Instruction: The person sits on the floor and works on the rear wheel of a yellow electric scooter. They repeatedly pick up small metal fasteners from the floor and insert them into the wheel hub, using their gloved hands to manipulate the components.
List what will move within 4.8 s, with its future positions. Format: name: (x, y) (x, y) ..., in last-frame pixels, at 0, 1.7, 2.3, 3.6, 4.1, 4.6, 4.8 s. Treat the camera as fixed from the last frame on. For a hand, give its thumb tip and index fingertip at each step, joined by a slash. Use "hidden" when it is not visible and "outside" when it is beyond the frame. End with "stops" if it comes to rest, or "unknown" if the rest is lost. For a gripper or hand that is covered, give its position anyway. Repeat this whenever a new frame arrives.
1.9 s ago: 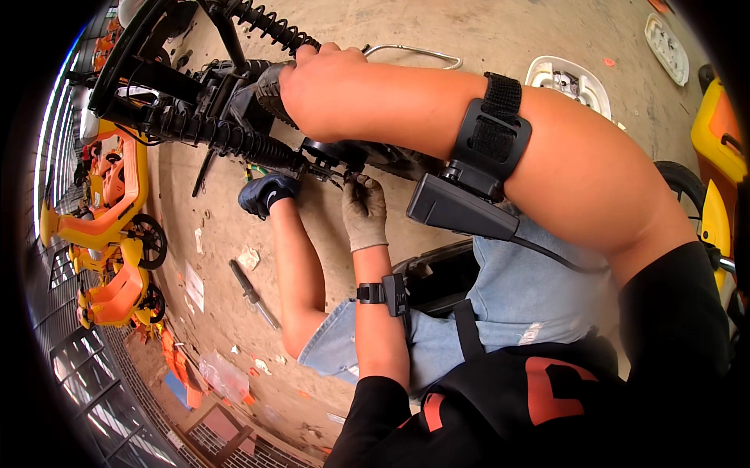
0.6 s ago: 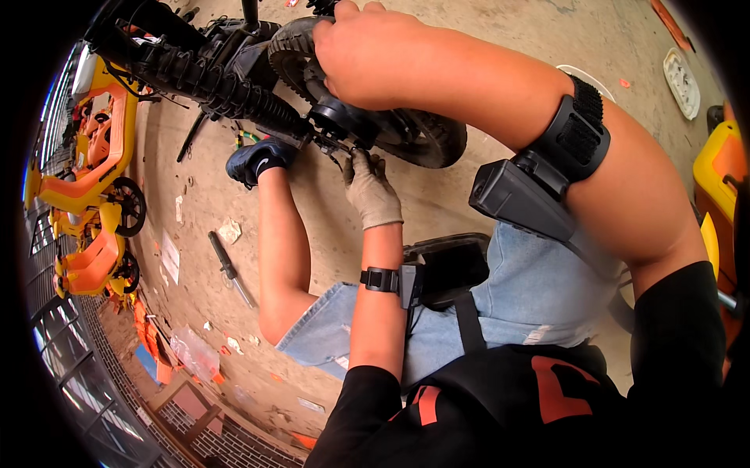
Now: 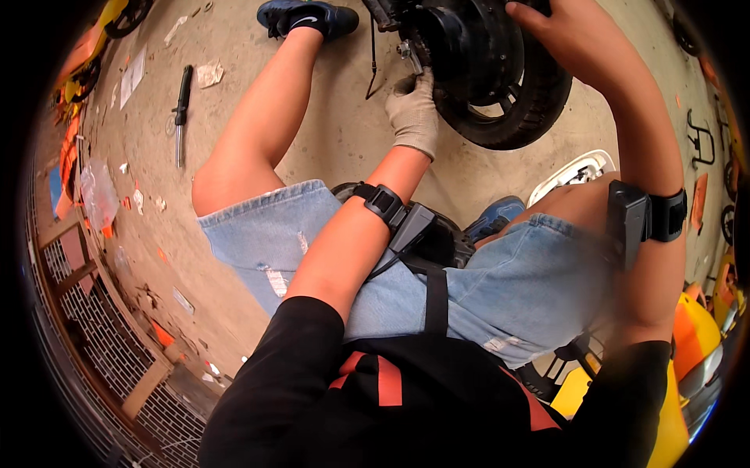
left hand: (426, 70)/(428, 76) (425, 69)/(420, 67) (425, 66)/(423, 68) (422, 67)/(418, 65) (421, 71)/(413, 70) stops
right hand: (519, 12)/(547, 3) (518, 3)/outside (522, 7)/outside (526, 15)/(549, 2) (529, 13)/outside stops

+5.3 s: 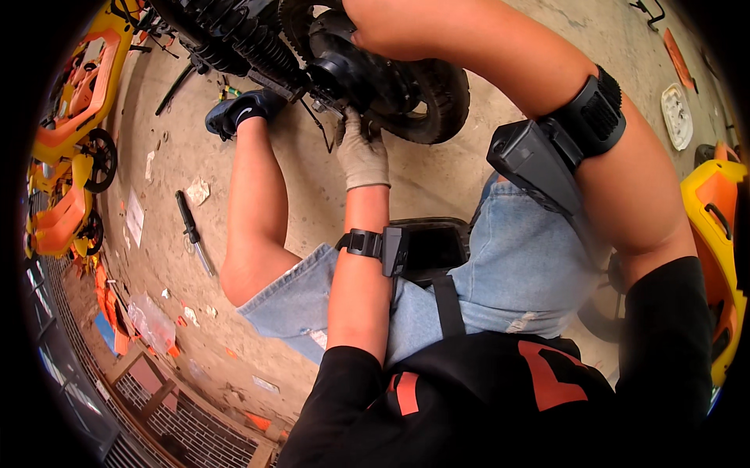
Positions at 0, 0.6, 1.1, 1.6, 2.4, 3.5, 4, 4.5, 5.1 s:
black scooter rear wheel with tire: (375, 73) (377, 73) (376, 72) (374, 72) (377, 73) (377, 74) (370, 79) (362, 81) (360, 82)
right hand: (378, 30)/(371, 8) (377, 31)/(372, 7) (379, 30)/(372, 5) (377, 31)/(370, 4) (378, 31)/(370, 11) (382, 32)/(374, 5) (369, 36)/outside (366, 39)/outside (365, 41)/outside

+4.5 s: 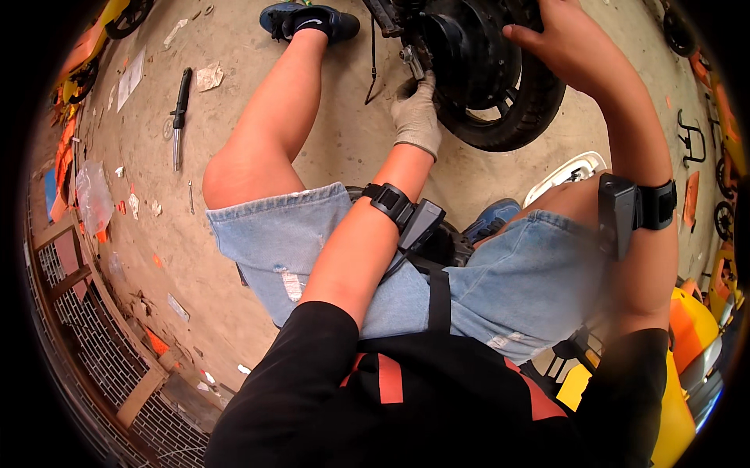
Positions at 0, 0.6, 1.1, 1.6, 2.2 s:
right hand: (519, 35)/(543, 5) (520, 36)/(543, 6) (525, 38)/(549, 17) stops

